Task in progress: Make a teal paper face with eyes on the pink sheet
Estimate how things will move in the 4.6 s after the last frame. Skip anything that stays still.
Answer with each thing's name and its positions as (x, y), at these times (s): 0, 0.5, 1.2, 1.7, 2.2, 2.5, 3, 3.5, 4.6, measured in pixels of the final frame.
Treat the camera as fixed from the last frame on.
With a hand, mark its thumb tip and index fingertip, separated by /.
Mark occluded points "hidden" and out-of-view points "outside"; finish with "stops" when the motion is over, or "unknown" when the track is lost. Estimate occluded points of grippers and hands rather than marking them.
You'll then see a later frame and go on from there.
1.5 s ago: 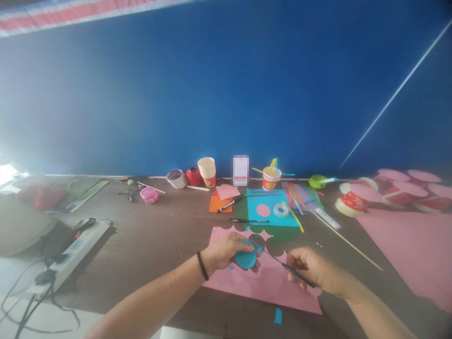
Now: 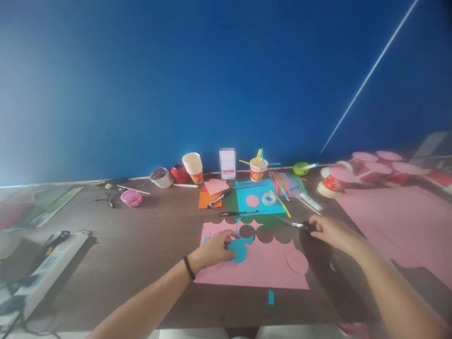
pink sheet with scalloped edge: (254, 259) (254, 256) (254, 253) (255, 253) stops
left hand: (235, 256)/(240, 240) (228, 267)/(232, 240) (223, 276)/(231, 253) (223, 271)/(236, 252) (220, 271)/(230, 268) (226, 277)/(230, 247) (227, 268)/(217, 232) (244, 299)/(242, 250) (246, 299)/(250, 253)
right hand: (314, 231)/(312, 228) (292, 276)/(280, 254) (267, 271)/(255, 254) (255, 277)/(241, 265) (259, 275)/(245, 257) (258, 276)/(245, 262) (260, 278)/(245, 262) (259, 257)/(247, 249) (259, 248)/(246, 241)

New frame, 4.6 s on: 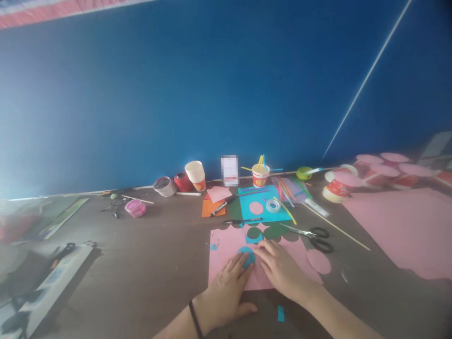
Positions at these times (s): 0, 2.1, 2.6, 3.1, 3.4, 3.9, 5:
white marker with teal end: (314, 170) (312, 167) (315, 165) (318, 163) (296, 195) (264, 246) (333, 205)
left hand: (254, 314)/(256, 264) (258, 312)/(256, 265) (253, 307)/(254, 265) (258, 305)/(255, 266) (253, 296)/(251, 263) (247, 286)/(251, 263) (238, 278)/(246, 267)
right hand: (265, 258)/(251, 251) (309, 162)/(311, 162) unknown

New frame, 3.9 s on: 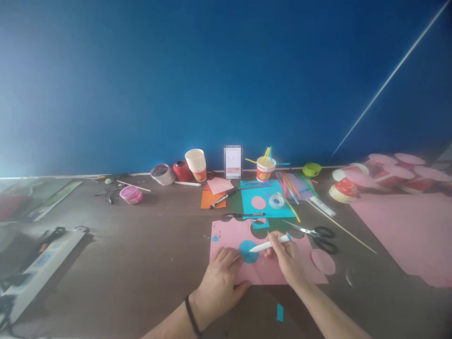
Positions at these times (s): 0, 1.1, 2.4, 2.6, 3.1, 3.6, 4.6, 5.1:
white marker with teal end: (270, 244) (345, 204) (300, 212) (298, 213) (299, 212) (300, 213) (221, 219) (219, 219)
left hand: (245, 282)/(251, 259) (236, 273)/(246, 263) (211, 238)/(214, 241) (211, 237)/(214, 241) (228, 249)/(234, 252) (275, 323)/(278, 323) (206, 233)/(209, 243) (212, 241)/(209, 249)
right hand: (272, 235)/(270, 248) (348, 207)/(351, 210) (304, 207)/(303, 210) (303, 207)/(302, 210) (307, 203)/(304, 210) (306, 206)/(303, 210) (224, 206)/(223, 217) (219, 208)/(222, 218)

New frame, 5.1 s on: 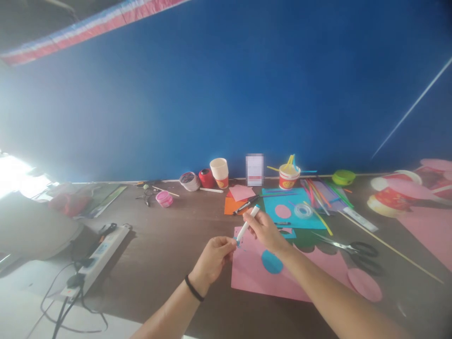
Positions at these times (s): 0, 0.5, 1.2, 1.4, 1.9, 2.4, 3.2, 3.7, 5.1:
white marker with teal end: (248, 222) (248, 224) (300, 238) (304, 250) (297, 256) (294, 258) (294, 259) (293, 261) (374, 235)
teal marker cap: (237, 242) (237, 242) (217, 230) stops
left hand: (238, 244)/(235, 252) (240, 249)/(236, 255) (216, 229)/(215, 232) (236, 244)/(240, 246) (266, 279)/(274, 274) (266, 277)/(276, 277) (265, 278)/(275, 278) (265, 278)/(274, 278) (261, 273)/(273, 277)
right hand: (245, 213)/(247, 222) (246, 213)/(248, 222) (299, 230)/(296, 238) (297, 242)/(299, 251) (291, 251)/(289, 258) (288, 255)/(285, 261) (286, 257)/(285, 264) (286, 257)/(285, 264) (367, 231)/(358, 226)

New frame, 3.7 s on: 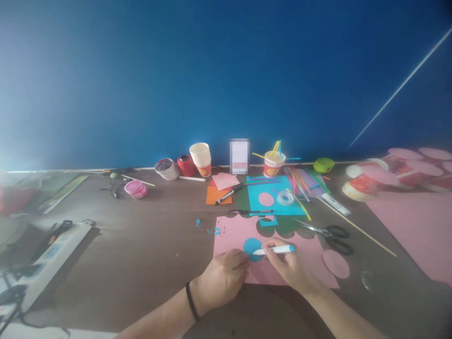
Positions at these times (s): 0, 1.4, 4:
white marker with teal end: (274, 250) (353, 221) (356, 239)
left hand: (246, 270)/(254, 270) (241, 266)/(253, 269) (194, 226)/(195, 217)
right hand: (267, 248)/(266, 254) (345, 217)/(337, 213) (380, 243)/(369, 242)

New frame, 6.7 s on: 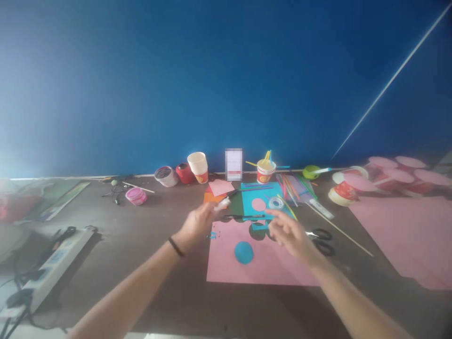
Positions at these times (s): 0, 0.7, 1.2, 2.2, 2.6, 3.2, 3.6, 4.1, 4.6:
teal paper circle: (244, 252) (244, 252) (244, 252) (244, 253) (247, 252) (245, 243) (246, 249) stops
all-white marker: (220, 205) (265, 253) (275, 242) (283, 249) (283, 248) (271, 249) (269, 245) (248, 245) (269, 243)
white marker cap: hidden (249, 266) (234, 273) hidden hidden (232, 243) (230, 251) (234, 273) hidden
left hand: (214, 210)/(217, 207) (249, 269)/(248, 280) (228, 273)/(235, 278) (243, 245)/(245, 239) (243, 244)/(243, 243) (242, 242)/(236, 247) (243, 250)/(233, 256) (232, 266)/(240, 268) (233, 269)/(243, 265)
right hand: (270, 225)/(265, 212) (255, 240)/(254, 257) (270, 235)/(263, 239) (274, 238)/(266, 237) (274, 237)/(266, 235) (255, 247)/(258, 238) (255, 244)/(257, 236) (253, 245)/(243, 240) (262, 242)/(254, 244)

